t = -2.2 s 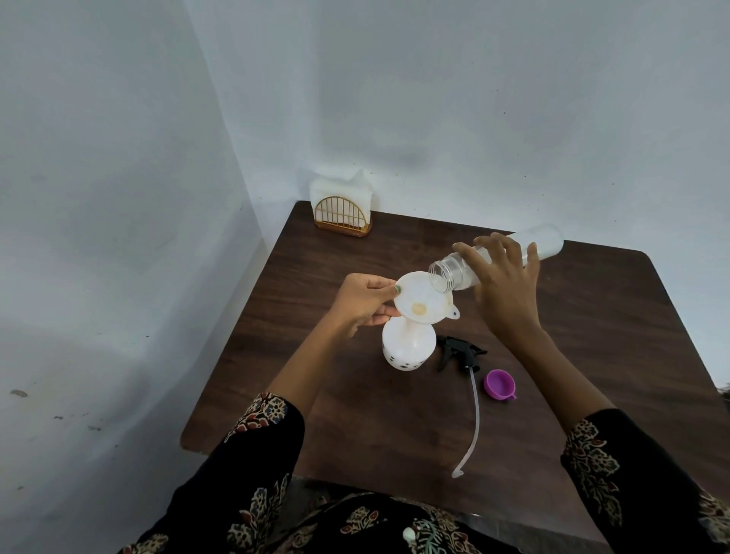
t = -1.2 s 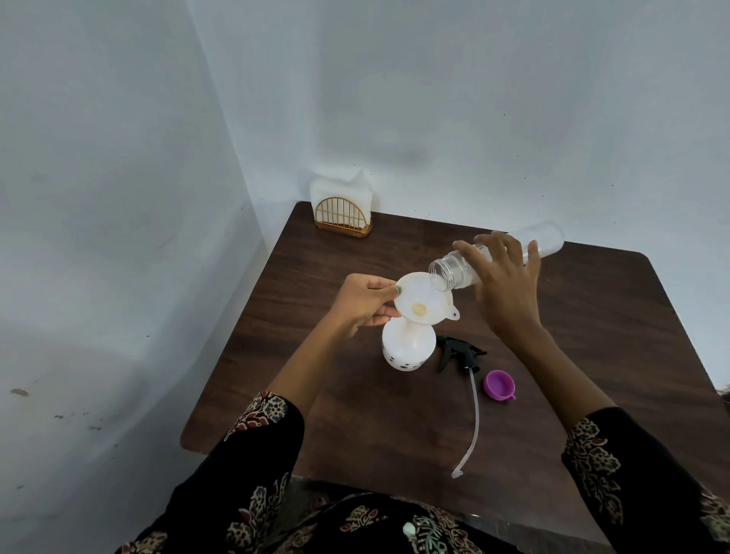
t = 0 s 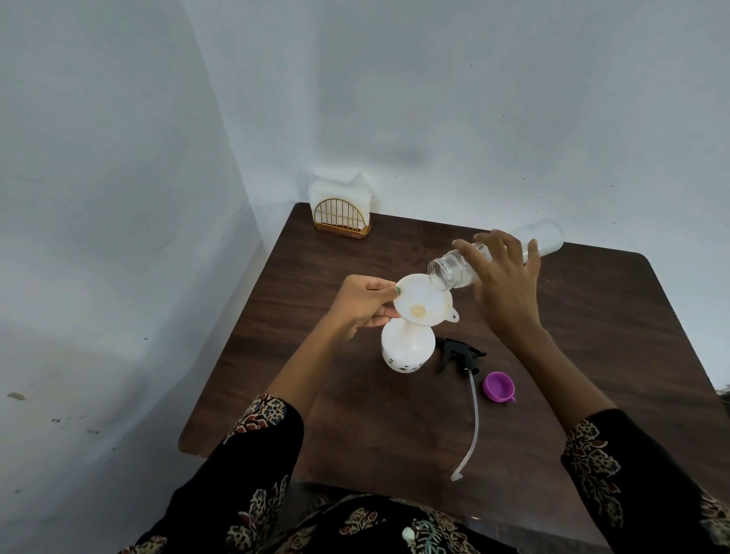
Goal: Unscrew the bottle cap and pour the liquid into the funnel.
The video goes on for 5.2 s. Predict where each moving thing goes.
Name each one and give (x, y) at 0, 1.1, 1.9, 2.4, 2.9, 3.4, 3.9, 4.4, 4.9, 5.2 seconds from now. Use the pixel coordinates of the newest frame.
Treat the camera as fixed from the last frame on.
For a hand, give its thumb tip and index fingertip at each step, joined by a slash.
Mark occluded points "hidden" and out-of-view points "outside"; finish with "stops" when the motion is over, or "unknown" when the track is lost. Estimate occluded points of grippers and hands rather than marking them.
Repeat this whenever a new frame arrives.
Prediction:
tall clear plastic bottle: (497, 254) (499, 252) (498, 254) (497, 253) (497, 252) (497, 251) (496, 251) (482, 258) (496, 198) (467, 184)
left hand: (400, 286)/(400, 286) (401, 286)/(401, 286) (400, 288)/(400, 287) (399, 287)/(400, 288) (399, 288)/(400, 287) (399, 287)/(399, 287) (398, 288)/(397, 287) (404, 287)/(402, 287) (454, 244)/(433, 209) (476, 224)/(452, 187)
right hand: (487, 277)/(465, 241) (487, 276)/(465, 238) (487, 279)/(464, 241) (488, 277)/(464, 240) (487, 278)/(463, 239) (487, 276)/(463, 239) (485, 276)/(463, 240) (457, 265)/(483, 233) (468, 190)/(510, 166) (441, 172)/(473, 146)

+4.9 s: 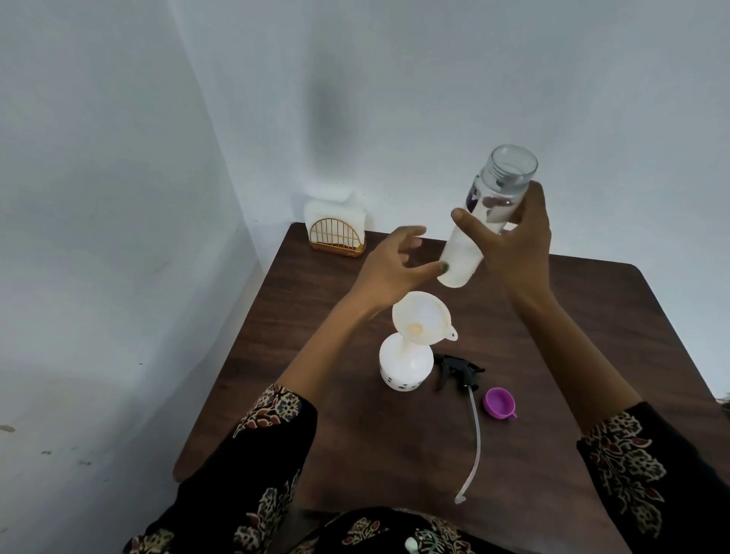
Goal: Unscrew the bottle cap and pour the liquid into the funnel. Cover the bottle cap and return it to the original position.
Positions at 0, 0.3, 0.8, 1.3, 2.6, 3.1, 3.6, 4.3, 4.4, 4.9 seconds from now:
tall clear plastic bottle: (485, 217) (456, 204) (414, 207) (410, 211) (396, 210) (403, 214) (405, 225) (395, 223) stops
purple bottle cap: (498, 403) (498, 403) (498, 403) (507, 409) (415, 83) (424, 103) (434, 124) (408, 115) (418, 126) (412, 131)
left hand: (446, 262)/(424, 228) (466, 242)/(442, 207) (438, 237)/(413, 209) (433, 239)/(410, 211) (416, 212)/(392, 179) (423, 218)/(400, 183) (424, 231)/(402, 196) (415, 226)/(390, 194) (418, 229)/(393, 196) (417, 231)/(394, 199)
right hand: (457, 210)/(497, 186) (430, 194)/(460, 168) (481, 348)/(502, 351) (484, 411)/(498, 387) (416, 132)/(388, 95) (378, 108)/(447, 113) (398, 99)/(461, 138) (401, 144)/(376, 123) (387, 138)/(408, 136) (399, 161)/(384, 130)

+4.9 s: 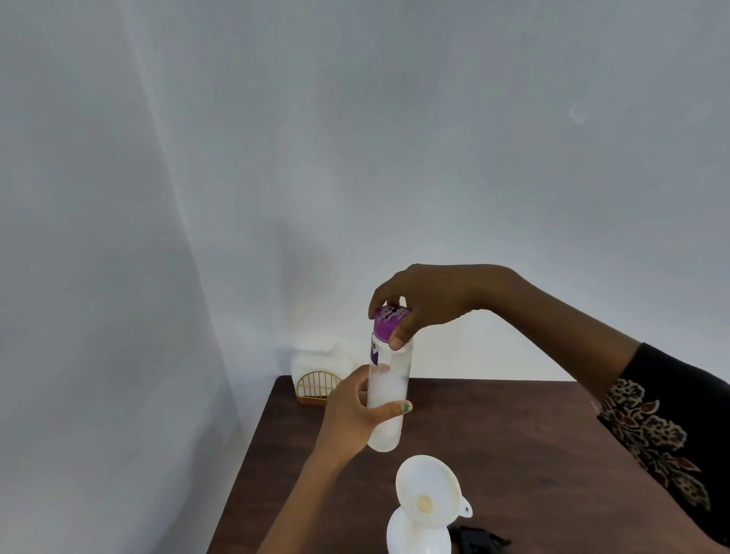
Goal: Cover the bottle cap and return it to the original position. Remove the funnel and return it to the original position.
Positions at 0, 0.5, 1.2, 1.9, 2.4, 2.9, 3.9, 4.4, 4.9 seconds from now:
tall clear plastic bottle: (388, 387) (382, 391) (375, 372) stops
purple bottle cap: (392, 322) (380, 330) (372, 342) (369, 333) stops
left hand: (408, 396)/(381, 362) (402, 397)/(376, 374) (391, 376)/(373, 365) (389, 377)/(364, 361) (389, 400)/(363, 378) (413, 538)/(409, 481) (423, 541)/(402, 509) (424, 542)/(403, 512) (424, 542)/(404, 503)
right hand: (385, 344)/(367, 315) (370, 353)/(358, 319) (374, 352)/(360, 333) (379, 349)/(360, 319) (385, 346)/(381, 323) (441, 471)/(435, 441) (454, 480)/(445, 448) (449, 488)/(444, 451) (463, 474)/(452, 445)

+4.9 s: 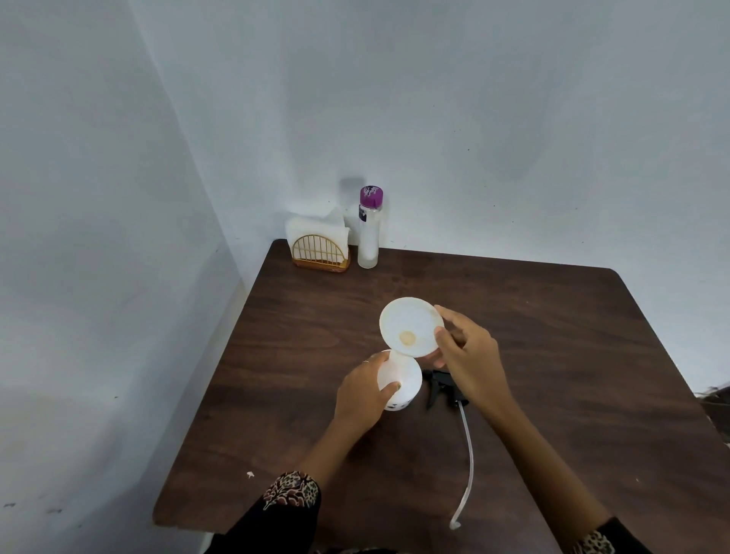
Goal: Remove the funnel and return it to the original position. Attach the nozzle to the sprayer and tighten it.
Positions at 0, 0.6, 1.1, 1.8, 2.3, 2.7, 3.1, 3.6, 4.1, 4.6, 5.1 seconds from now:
white plastic funnel: (411, 327) (429, 287) (412, 263) (412, 257) (419, 260) stops
black trigger nozzle with tube: (446, 386) (446, 386) (446, 386) (446, 386) (446, 386) (446, 386) (447, 381) (481, 285) (498, 191) (507, 214) (500, 245)
left hand: (398, 378)/(384, 349) (363, 302)/(366, 286) (400, 257)/(394, 245) (413, 269)/(391, 253) (390, 296)/(380, 276) (378, 378)/(380, 341) (394, 397)/(384, 352) (380, 354)/(383, 343) (407, 339)/(407, 330) (392, 303)/(392, 302) (397, 326)/(398, 323)
right hand: (441, 327)/(435, 303) (453, 293)/(455, 277) (429, 262)/(432, 248) (420, 277)/(421, 240) (448, 292)/(450, 273) (454, 380)/(471, 368) (443, 391)/(461, 382) (474, 304)/(490, 291) (488, 212)/(517, 188) (493, 232)/(531, 203) (489, 260)/(525, 232)

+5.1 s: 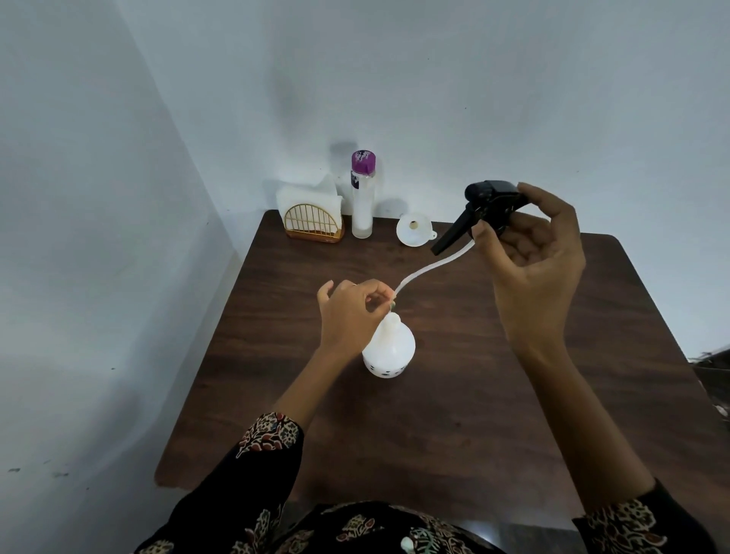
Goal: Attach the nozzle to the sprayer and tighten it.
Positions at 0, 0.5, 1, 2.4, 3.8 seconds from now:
black trigger nozzle with tube: (490, 203) (454, 238) (403, 275) (387, 307) (389, 306)
left hand: (389, 294)/(390, 291) (396, 302)/(397, 297) (408, 335)/(389, 312) (390, 335)/(379, 320) (390, 337)/(381, 320)
right hand: (479, 220)/(518, 189) (448, 252)/(479, 218) (401, 293)/(421, 262) (373, 325)/(387, 315) (374, 328)/(397, 319)

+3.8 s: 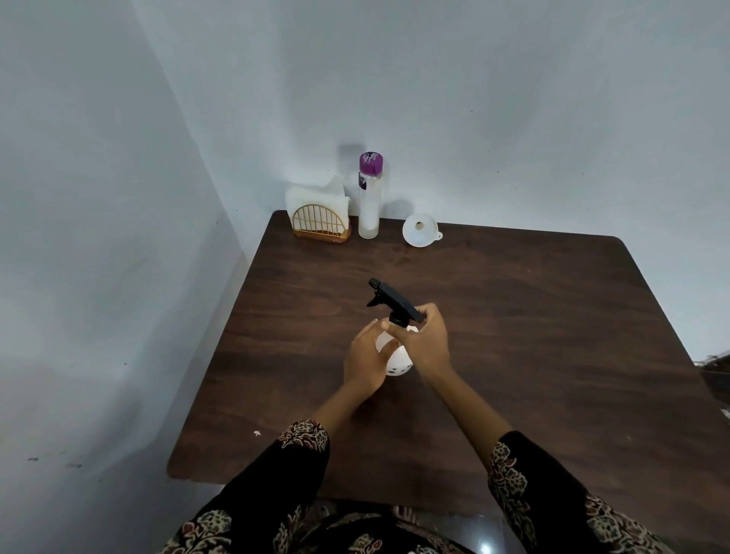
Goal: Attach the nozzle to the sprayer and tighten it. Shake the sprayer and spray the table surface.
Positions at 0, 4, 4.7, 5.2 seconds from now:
white spray bottle body: (395, 351) hidden (556, 281) (506, 219)
black trigger nozzle with tube: (397, 304) hidden (567, 233) (509, 183)

